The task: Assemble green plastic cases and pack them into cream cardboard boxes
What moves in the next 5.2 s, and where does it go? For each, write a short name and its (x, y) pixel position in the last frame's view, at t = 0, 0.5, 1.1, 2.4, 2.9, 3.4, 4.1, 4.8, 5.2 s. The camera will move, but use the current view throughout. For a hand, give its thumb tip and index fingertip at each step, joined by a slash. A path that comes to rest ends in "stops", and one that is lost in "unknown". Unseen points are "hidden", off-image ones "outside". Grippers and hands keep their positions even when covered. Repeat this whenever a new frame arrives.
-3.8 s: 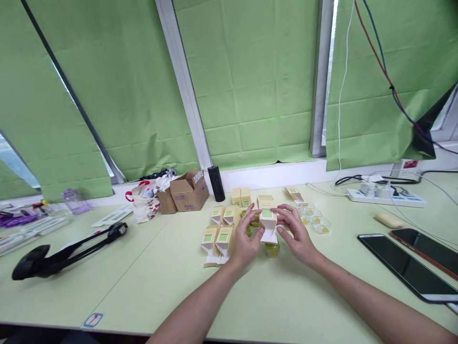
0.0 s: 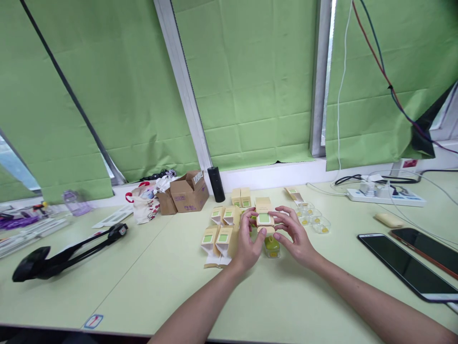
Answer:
cream cardboard box with green label: (264, 215) (264, 215) (264, 215) (264, 214) (264, 213) (263, 208) (254, 211) (266, 229) (268, 235)
green plastic case with clear lid: (272, 247) (272, 247) (272, 247) (272, 247) (272, 247) (272, 247) (272, 247) (281, 232) (282, 231)
left hand: (265, 228)/(258, 217) (265, 228)/(258, 218) (265, 227)/(258, 219) (265, 224)/(258, 219) (264, 224)/(258, 218) (263, 225)/(257, 212) (258, 220)/(249, 211) (260, 236)/(257, 221) (262, 240)/(257, 219)
right hand: (274, 233)/(269, 215) (274, 232)/(269, 216) (273, 233)/(269, 217) (274, 227)/(270, 219) (274, 227)/(269, 218) (272, 231)/(265, 218) (272, 237)/(263, 224) (283, 235)/(279, 230) (284, 234)/(279, 229)

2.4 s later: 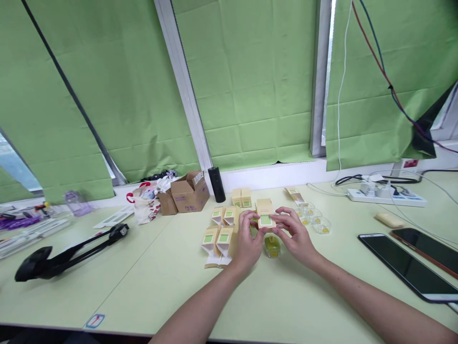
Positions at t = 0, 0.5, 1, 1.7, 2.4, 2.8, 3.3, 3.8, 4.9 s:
cream cardboard box with green label: (265, 214) (265, 213) (263, 207) (255, 211) (266, 229) (268, 235) stops
green plastic case with clear lid: (273, 247) (273, 247) (273, 247) (273, 247) (282, 232) (283, 231) (283, 232) (283, 231) (279, 210)
left hand: (265, 224)/(259, 219) (264, 224)/(259, 218) (263, 225)/(258, 212) (259, 220)/(249, 211) (261, 236)/(257, 221) (263, 240)/(258, 219) (259, 230)/(264, 229) (257, 226)/(259, 216) (255, 235)/(260, 216)
right hand: (275, 227)/(270, 219) (274, 227)/(269, 218) (273, 231)/(265, 218) (272, 237)/(264, 223) (283, 235)/(279, 230) (284, 234)/(279, 229) (284, 234)/(280, 228) (287, 235)/(280, 229) (284, 215)/(281, 204)

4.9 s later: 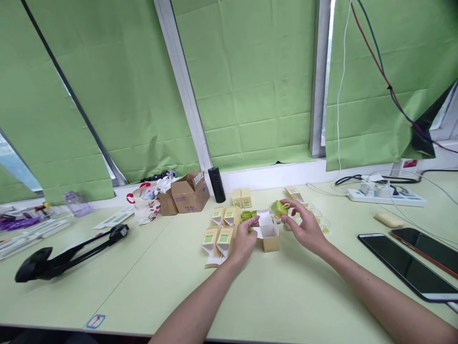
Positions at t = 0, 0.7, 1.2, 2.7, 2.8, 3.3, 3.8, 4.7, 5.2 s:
green plastic case with clear lid: (279, 210) (272, 221) (271, 228) (269, 233) stops
left hand: (256, 236)/(261, 216) (256, 236)/(261, 216) (257, 236)/(261, 216) (257, 236)/(260, 217) (257, 236)/(261, 217) (257, 235)/(262, 216) (258, 231)/(261, 217) (267, 230)/(261, 220) (267, 231)/(261, 220)
right hand: (284, 215)/(281, 204) (277, 225)/(271, 216) (277, 234)/(270, 225) (272, 229)/(268, 235) (272, 230)/(268, 236) (278, 222)/(271, 225) (280, 218)/(280, 216) (283, 229)/(279, 217) (280, 228)/(279, 217)

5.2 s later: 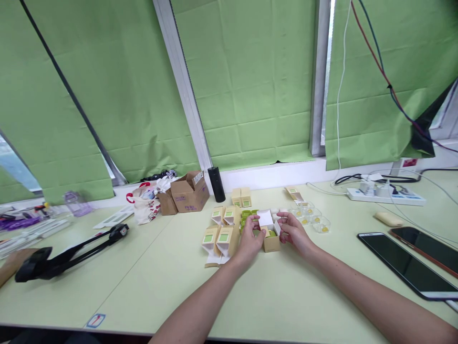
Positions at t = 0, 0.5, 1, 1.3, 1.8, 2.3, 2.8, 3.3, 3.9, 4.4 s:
left hand: (267, 230)/(260, 219) (266, 230)/(260, 219) (267, 230)/(260, 219) (267, 230)/(258, 218) (267, 230)/(264, 226) stops
right hand: (280, 228)/(278, 216) (273, 227)/(276, 218) (271, 229)/(274, 219) (270, 229)/(274, 219) (272, 230)/(273, 219) (272, 229)/(273, 226) (271, 232)/(275, 233) (274, 235)/(275, 234) (275, 232)/(276, 234) (274, 229)/(276, 226)

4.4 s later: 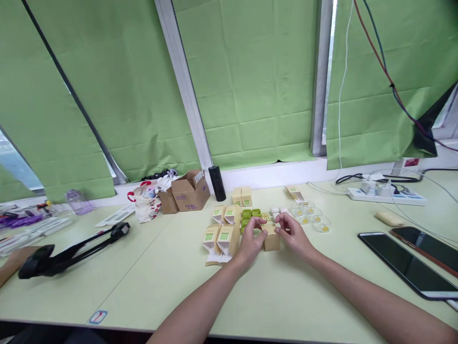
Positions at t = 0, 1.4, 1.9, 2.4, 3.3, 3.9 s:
cream cardboard box with green label: (271, 238) (269, 235) (270, 234) (270, 233) (271, 229) (259, 202)
left hand: (266, 232)/(265, 224) (259, 228)/(260, 221) (257, 229)/(260, 222) (256, 225)/(257, 221) (268, 230)/(276, 215) (261, 197)/(265, 188)
right hand: (275, 228)/(277, 225) (283, 230)/(278, 216) (280, 235)/(273, 215) (286, 237)/(279, 231) stops

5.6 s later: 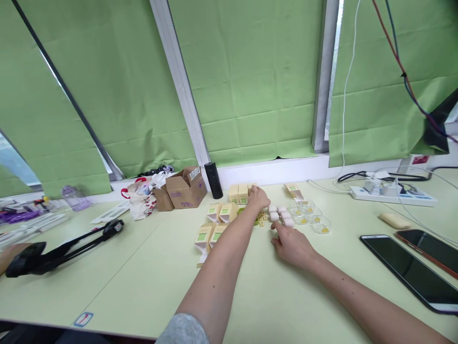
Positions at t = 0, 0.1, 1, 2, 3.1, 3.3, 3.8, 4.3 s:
green plastic case base: (241, 231) (241, 231) (241, 231) (243, 231) (262, 230) (262, 227) stops
right hand: (277, 240)/(273, 231) (277, 240)/(274, 231) (276, 241)/(273, 235) (272, 242)/(268, 235) (268, 238)/(264, 216) (268, 234)/(268, 212) (270, 236)/(269, 217) (270, 233)/(268, 218)

